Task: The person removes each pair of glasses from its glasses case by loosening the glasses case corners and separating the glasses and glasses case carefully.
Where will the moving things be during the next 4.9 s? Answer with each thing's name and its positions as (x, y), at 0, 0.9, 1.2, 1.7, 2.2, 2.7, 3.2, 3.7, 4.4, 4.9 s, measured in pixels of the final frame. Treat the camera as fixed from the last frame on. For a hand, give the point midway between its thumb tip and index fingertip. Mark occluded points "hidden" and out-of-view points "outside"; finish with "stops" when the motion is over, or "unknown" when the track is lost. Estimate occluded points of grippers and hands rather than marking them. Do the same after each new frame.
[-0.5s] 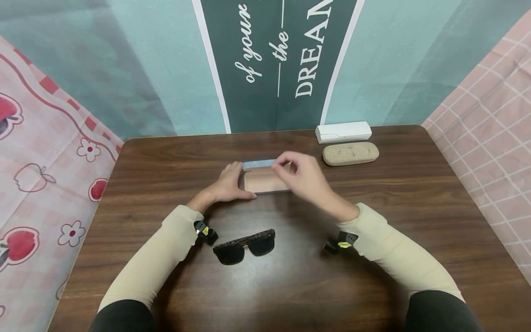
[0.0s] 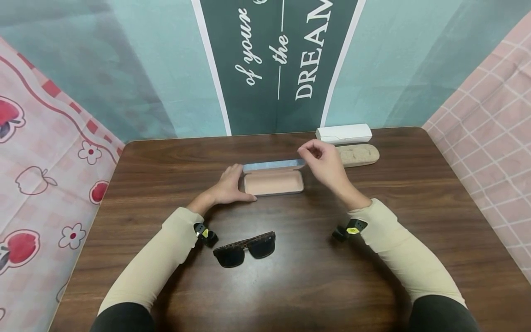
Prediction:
right hand: (305, 151) (299, 158) (299, 159) (297, 162) (297, 163) (297, 165) (297, 167) (297, 167) (297, 173) (297, 177)

